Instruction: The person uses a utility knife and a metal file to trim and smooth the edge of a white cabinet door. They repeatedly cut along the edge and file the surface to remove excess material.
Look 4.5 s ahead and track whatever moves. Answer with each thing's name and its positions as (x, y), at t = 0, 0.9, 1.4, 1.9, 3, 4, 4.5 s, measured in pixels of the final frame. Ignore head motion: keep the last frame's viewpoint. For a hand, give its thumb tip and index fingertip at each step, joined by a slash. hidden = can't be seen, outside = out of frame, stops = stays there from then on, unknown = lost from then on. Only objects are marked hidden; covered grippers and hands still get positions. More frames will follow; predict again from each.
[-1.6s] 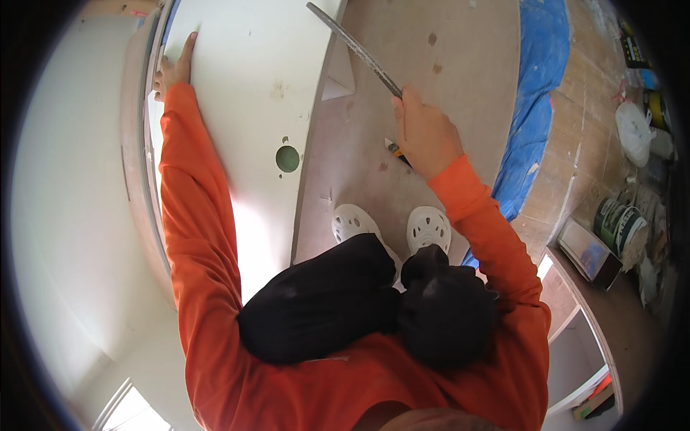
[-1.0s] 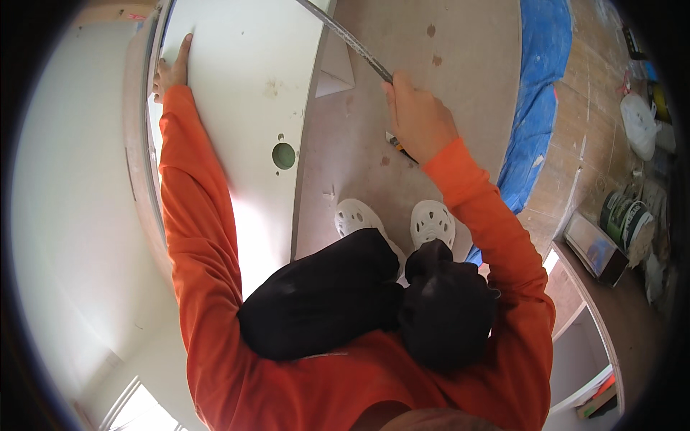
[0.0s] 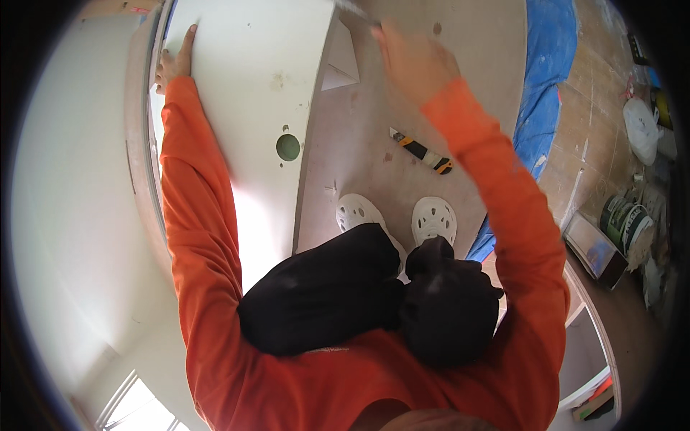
metal file with black and yellow handle: (362, 15) (484, 145) (446, 124) (402, 70) (376, 37) (476, 75) (470, 80)
left hand: (196, 29)/(160, 53) (393, 103)/(395, 63) (331, 45)/(336, 8) (323, 84)/(312, 33) (321, 89)/(338, 39) (382, 70)/(392, 40) (320, 47)/(306, 34)
right hand: (375, 36)/(388, 34) (477, 168)/(479, 164) (453, 156)/(454, 150) (429, 107)/(434, 108) (400, 53)/(422, 70) (479, 88)/(487, 88) (420, 158)/(428, 138)

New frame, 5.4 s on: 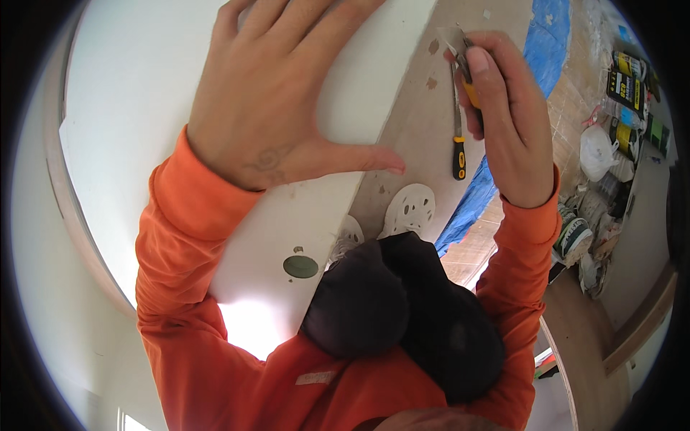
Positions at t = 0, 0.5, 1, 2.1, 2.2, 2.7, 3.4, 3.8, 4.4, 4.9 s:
black and yellow utility knife: (472, 81) (472, 45) (466, 40) (479, 127) (473, 145) (419, 143) (416, 141) (414, 137) (412, 138) (414, 131)
right hand: (467, 58)/(453, 55) (449, 29)/(448, 25) (450, 18)/(444, 31) (458, 137)/(451, 99) (449, 143)/(445, 104) (412, 150)/(420, 113) (410, 147)/(419, 113) (410, 141)/(417, 108) (407, 146)/(413, 109) (406, 138)/(415, 103)

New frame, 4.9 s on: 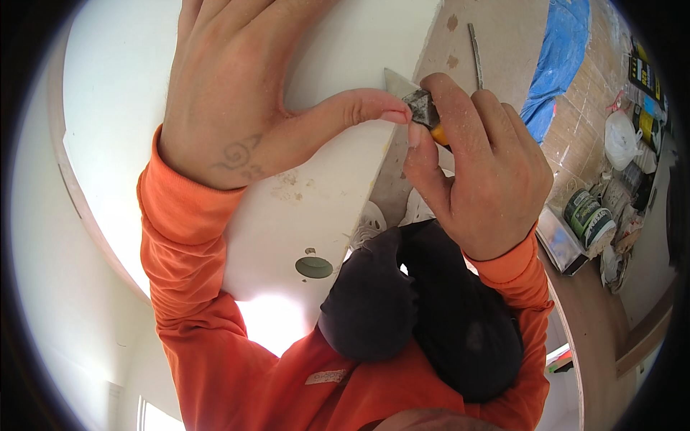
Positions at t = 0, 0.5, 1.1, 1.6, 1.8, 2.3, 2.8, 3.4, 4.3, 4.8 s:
black and yellow utility knife: (433, 121) (433, 118) (437, 105) (468, 138) (557, 128) (117, 259) (124, 205) (141, 237) stops
left hand: (368, 110)/outside (393, 75)/outside unknown
right hand: (425, 127)/(434, 87) (423, 123)/(432, 79) (429, 112)/(435, 69) (475, 120)/(495, 107) (522, 115)/(582, 103) (133, 259)/(87, 192) (468, 87)/(486, 75) (471, 89)/(489, 74) (446, 294)/(440, 256) outside

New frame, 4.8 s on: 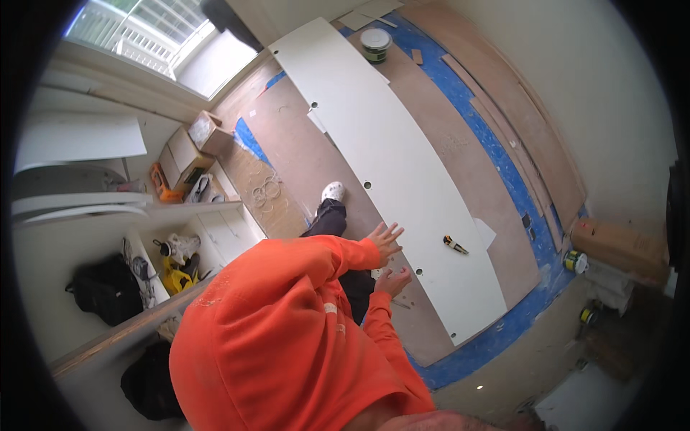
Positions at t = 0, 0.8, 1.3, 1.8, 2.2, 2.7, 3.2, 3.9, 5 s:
small paint-stained wooden stool: (210, 133) (210, 133) (210, 133) (196, 133) (201, 138) (226, 183) (298, 270) (364, 260) hidden
left hand: (385, 257)/(400, 245) (260, 200)/(263, 201) (271, 131)/(256, 148) (262, 113)/(248, 131) (264, 104)/(258, 122) (364, 121)/(377, 127) (398, 195)/(407, 198) (405, 228)/(420, 230) (403, 234)/(415, 234)
right hand: (389, 270)/(403, 267) (343, 126)/(349, 127) (262, 109)/(269, 106) (208, 124)/(212, 127) (208, 129)/(213, 126) (228, 171)/(218, 185) (284, 239)/(276, 250) (333, 251)/(327, 254) (382, 292)/(382, 297)

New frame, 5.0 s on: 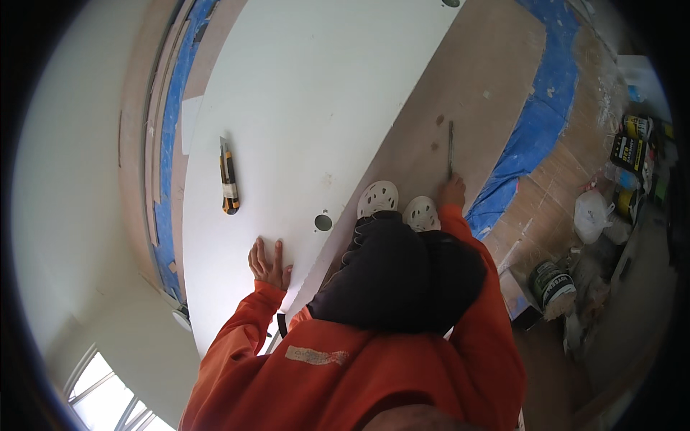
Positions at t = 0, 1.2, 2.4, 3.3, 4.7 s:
metal file with black and yellow handle: (451, 167) (507, 181) (411, 148) (433, 104) (417, 131)
left hand: (290, 266)/(279, 242) (339, 194)/(343, 175) (340, 54)/(326, 27) unknown
right hand: (444, 180)/(454, 175) (495, 189)/(491, 186) (420, 176)/(423, 183) (430, 124)/(435, 133) (419, 147)/(426, 152)

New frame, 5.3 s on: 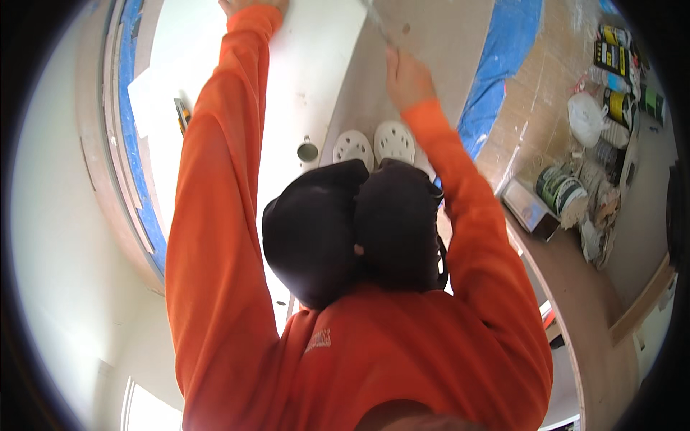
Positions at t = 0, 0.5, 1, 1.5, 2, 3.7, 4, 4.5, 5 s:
metal file with black and yellow handle: (382, 30) (392, 33) (369, 50) (374, 35) (379, 40) (366, 74) (369, 58) (366, 50) hidden
right hand: (389, 43)/(395, 52) (390, 46)/(395, 59) (382, 79)/(386, 88) (381, 52)/(383, 62) (384, 47)/(382, 55) (381, 98)/(386, 108) (374, 85)/(380, 93) (380, 66)/(383, 65) (390, 47)/(390, 60)

